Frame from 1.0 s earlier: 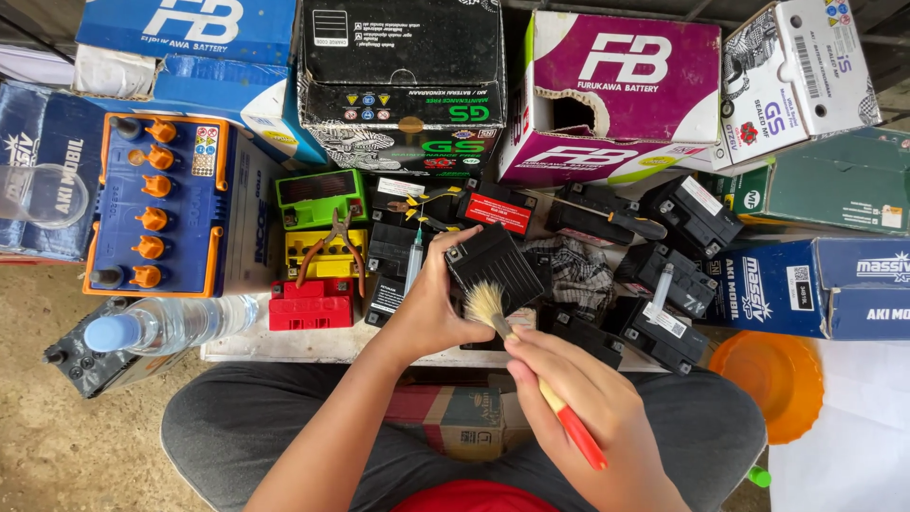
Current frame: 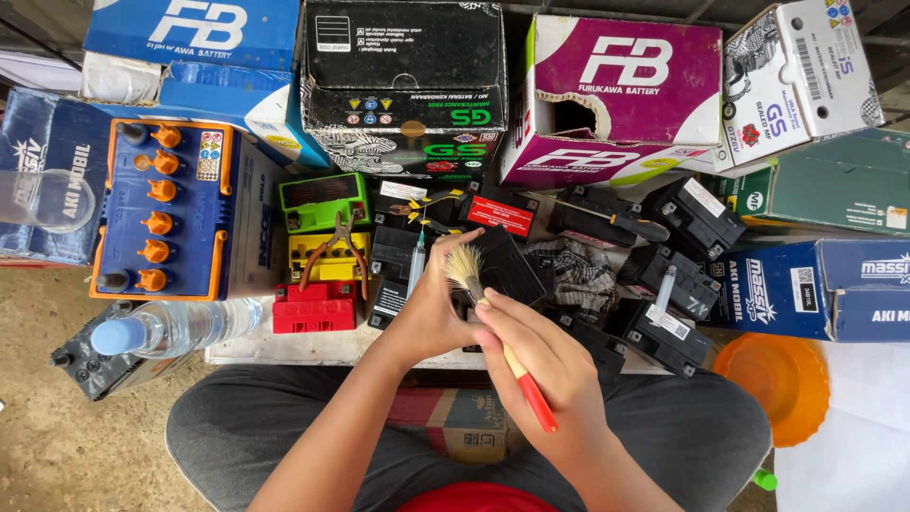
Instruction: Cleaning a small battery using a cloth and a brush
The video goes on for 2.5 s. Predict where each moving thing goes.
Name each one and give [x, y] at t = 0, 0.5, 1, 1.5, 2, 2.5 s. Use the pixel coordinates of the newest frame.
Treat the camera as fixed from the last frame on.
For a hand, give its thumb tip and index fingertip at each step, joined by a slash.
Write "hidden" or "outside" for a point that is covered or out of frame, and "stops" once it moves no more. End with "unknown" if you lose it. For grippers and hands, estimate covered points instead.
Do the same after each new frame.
paintbrush with red-tipped wooden handle: [502, 338] [531, 372] [559, 382] [542, 322] [539, 331] [554, 359]
right hand: [480, 335]/[480, 311] [513, 368]/[511, 340] [543, 375]/[530, 361] [527, 344]/[515, 322] [527, 352]/[508, 329] [537, 374]/[523, 355]

